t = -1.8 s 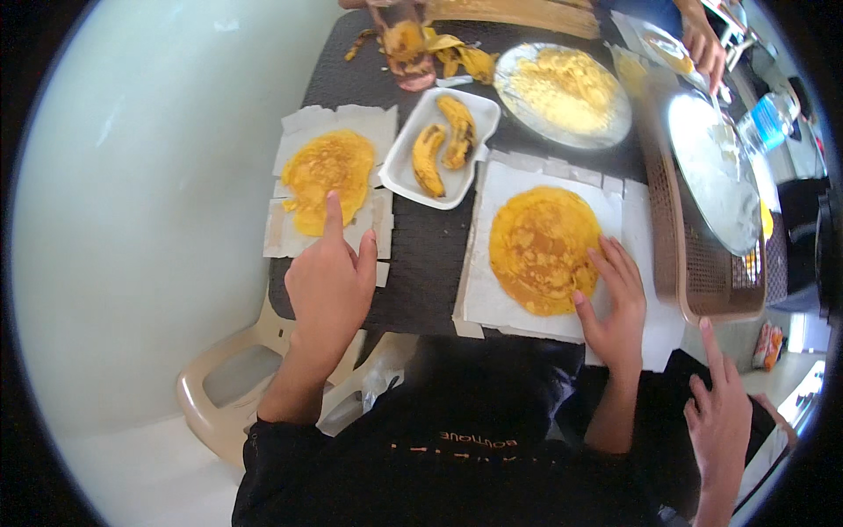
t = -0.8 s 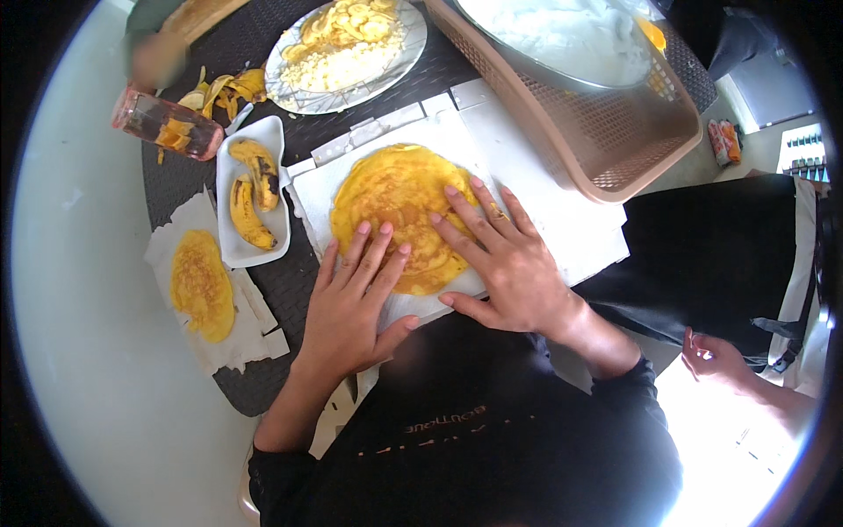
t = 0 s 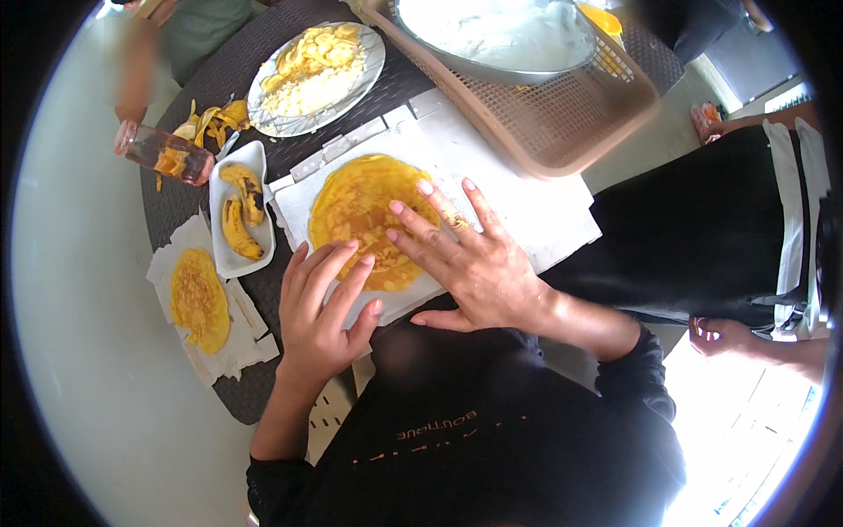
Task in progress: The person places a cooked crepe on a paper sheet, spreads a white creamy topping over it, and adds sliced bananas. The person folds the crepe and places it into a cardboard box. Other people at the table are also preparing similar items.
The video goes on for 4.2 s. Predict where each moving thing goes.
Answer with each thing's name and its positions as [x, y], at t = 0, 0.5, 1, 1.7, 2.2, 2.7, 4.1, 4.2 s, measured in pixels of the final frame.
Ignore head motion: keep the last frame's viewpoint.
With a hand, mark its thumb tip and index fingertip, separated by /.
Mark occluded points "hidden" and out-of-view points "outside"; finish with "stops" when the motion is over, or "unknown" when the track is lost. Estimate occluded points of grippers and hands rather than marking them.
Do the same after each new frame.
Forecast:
left hand: [376, 300]/[369, 256] [411, 273]/[414, 244] [424, 224]/[420, 212] [388, 184]/[384, 178] [385, 197]/[378, 191] [385, 205]/[379, 197] [374, 224]/[372, 216] [377, 225]/[373, 218]
right hand: [412, 319]/[392, 232] [401, 320]/[373, 250] [423, 282]/[401, 221] [465, 209]/[451, 161] [464, 214]/[452, 165] [466, 221]/[451, 168] [457, 245]/[450, 181] unknown

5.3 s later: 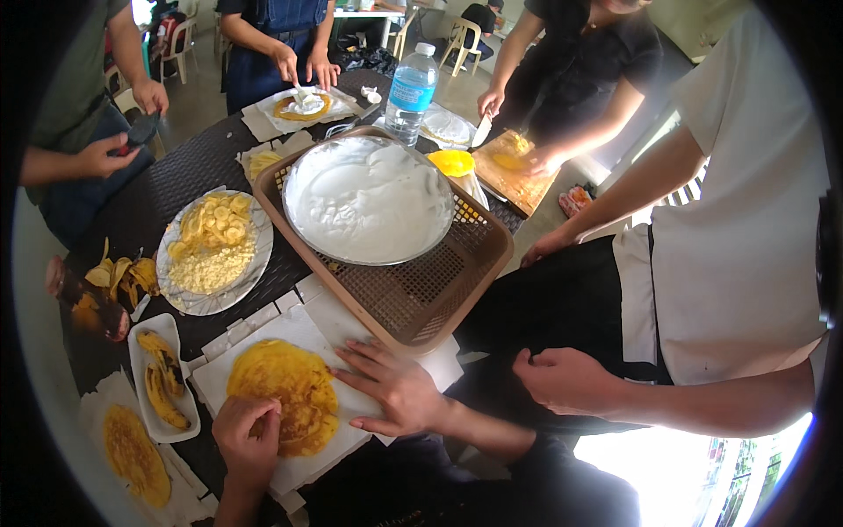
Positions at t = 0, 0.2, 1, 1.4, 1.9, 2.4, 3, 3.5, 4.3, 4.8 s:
right hand: [352, 420]/[338, 367] [352, 420]/[338, 368] [352, 419]/[339, 369] [353, 444]/[348, 400] [368, 334]/[387, 289] [324, 395]/[316, 367] [322, 397]/[318, 373] [324, 395]/[318, 375] stops

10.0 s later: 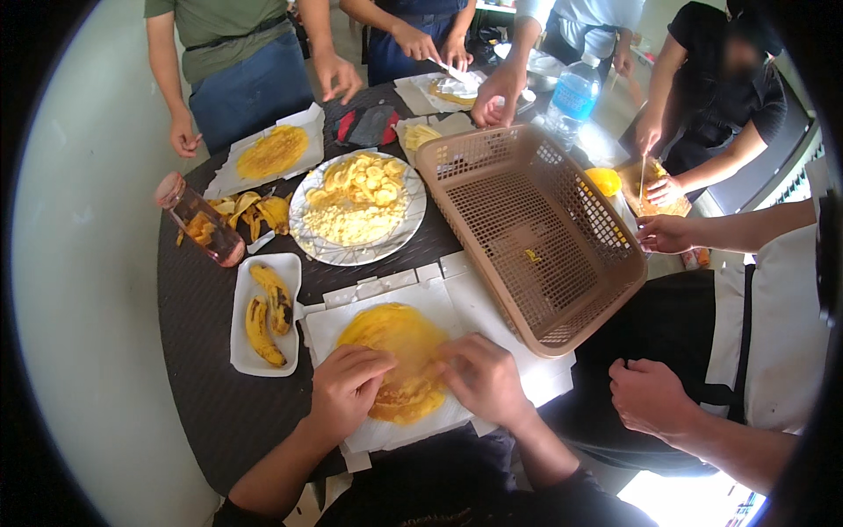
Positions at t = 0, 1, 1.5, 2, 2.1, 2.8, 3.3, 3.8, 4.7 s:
left hand: [385, 370]/[391, 360] [379, 365]/[382, 361] [374, 362]/[382, 355] [377, 363]/[383, 356] [377, 367]/[386, 358] [383, 391]/[388, 383] [359, 390]/[373, 380] [356, 382]/[365, 370] [365, 380]/[367, 373]

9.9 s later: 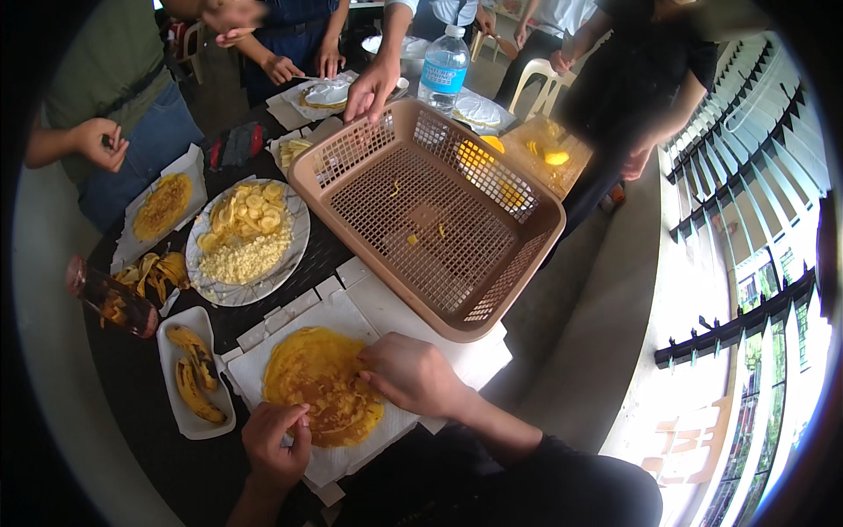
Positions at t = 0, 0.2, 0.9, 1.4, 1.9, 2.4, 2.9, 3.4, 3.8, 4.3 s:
small yellow food scrap: [395, 188] [395, 188] [395, 188] [395, 188] [395, 188] [403, 189] [407, 174] [404, 176] [404, 168] [373, 152]
left hand: [300, 418]/[303, 408] [300, 417]/[302, 409] [300, 417]/[302, 409] [305, 414]/[304, 409] [315, 414]/[314, 408] [321, 414]/[318, 409] stops
right hand: [367, 378]/[365, 358] [367, 377]/[364, 359] [367, 375]/[365, 358] [382, 407]/[375, 385] [420, 158]/[430, 147] [402, 187]/[414, 187] [405, 169]/[414, 170] [403, 171]/[413, 174] [406, 169]/[409, 167] [379, 146]/[384, 142]

